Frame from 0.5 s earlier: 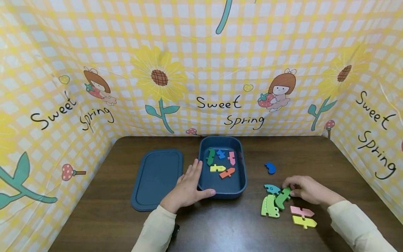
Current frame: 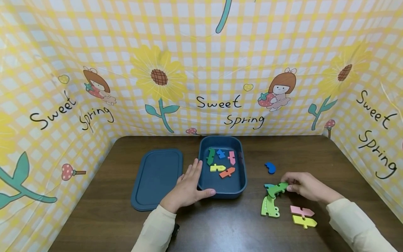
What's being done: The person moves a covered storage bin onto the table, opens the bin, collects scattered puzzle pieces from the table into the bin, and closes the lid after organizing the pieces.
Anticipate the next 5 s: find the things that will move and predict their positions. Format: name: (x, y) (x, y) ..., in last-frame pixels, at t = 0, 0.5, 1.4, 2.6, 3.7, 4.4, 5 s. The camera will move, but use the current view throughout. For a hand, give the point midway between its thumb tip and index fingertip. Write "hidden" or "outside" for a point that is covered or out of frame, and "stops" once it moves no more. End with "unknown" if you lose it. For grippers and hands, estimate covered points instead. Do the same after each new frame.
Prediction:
green curved puzzle piece: (277, 189) (270, 179) (261, 168) (239, 165) (230, 170) (227, 175) (227, 175)
right hand: (275, 184) (269, 178) (259, 167) (239, 163) (230, 170) (227, 174) (227, 174)

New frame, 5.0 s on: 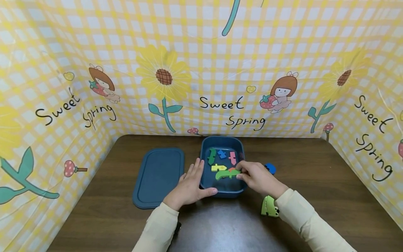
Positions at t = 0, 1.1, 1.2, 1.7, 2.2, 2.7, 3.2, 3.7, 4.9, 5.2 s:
green curved puzzle piece: (228, 174) (226, 183) stops
teal puzzle piece: (272, 189) (272, 189) (272, 189) (272, 189) (272, 188) (273, 187) (273, 185) (270, 180) (266, 173) (264, 171)
right hand: (228, 174) (253, 171) (257, 173) (267, 187) (266, 189) (268, 189) (269, 186) (267, 183) (263, 176) (261, 174)

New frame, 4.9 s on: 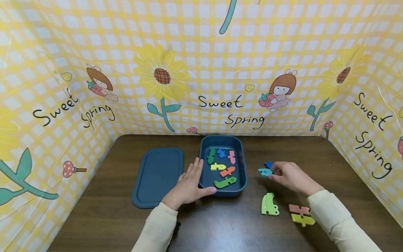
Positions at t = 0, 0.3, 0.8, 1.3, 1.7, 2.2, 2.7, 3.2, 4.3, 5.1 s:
teal puzzle piece: (265, 172) (263, 170) (261, 166) (257, 163) (254, 161) (249, 157) (242, 154) (236, 150) (226, 146) (225, 144)
right hand: (262, 175) (260, 172) (258, 168) (254, 166) (251, 164) (246, 160) (239, 156) (232, 153) (223, 149) (222, 148)

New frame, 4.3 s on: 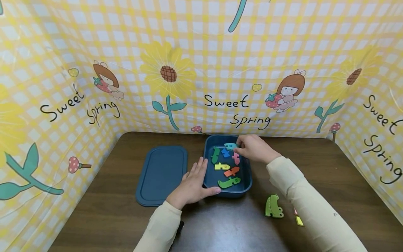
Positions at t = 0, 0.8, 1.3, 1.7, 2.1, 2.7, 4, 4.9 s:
teal puzzle piece: (231, 146) (230, 144) (230, 145) (230, 163) stops
blue curved puzzle piece: (276, 170) (276, 170) (276, 170) (276, 170) (276, 170) (276, 168) (276, 166) (273, 161)
right hand: (228, 149) (227, 147) (226, 148) (230, 148) (247, 147) (266, 164) (271, 169) (267, 161)

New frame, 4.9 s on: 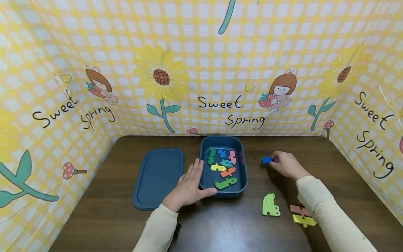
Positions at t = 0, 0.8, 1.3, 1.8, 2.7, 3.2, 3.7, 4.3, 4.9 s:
blue curved puzzle piece: (267, 160) (262, 154) (258, 152) (253, 149) (237, 149) (229, 150) (223, 152) (219, 158) (216, 162)
right hand: (263, 160) (259, 155) (254, 153) (248, 150) (232, 150) (225, 150) (218, 153) (214, 158) (211, 163)

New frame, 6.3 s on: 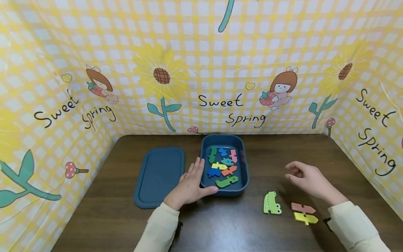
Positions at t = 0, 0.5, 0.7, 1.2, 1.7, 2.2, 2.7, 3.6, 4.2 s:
yellow pointed puzzle piece: (306, 218) (306, 218) (306, 218) (308, 219) (307, 221) (300, 217) (292, 200) (277, 177) (263, 162)
right hand: (276, 172) (294, 197) (303, 209) (304, 221) (303, 222) (297, 219) (288, 203) (274, 180) (262, 165)

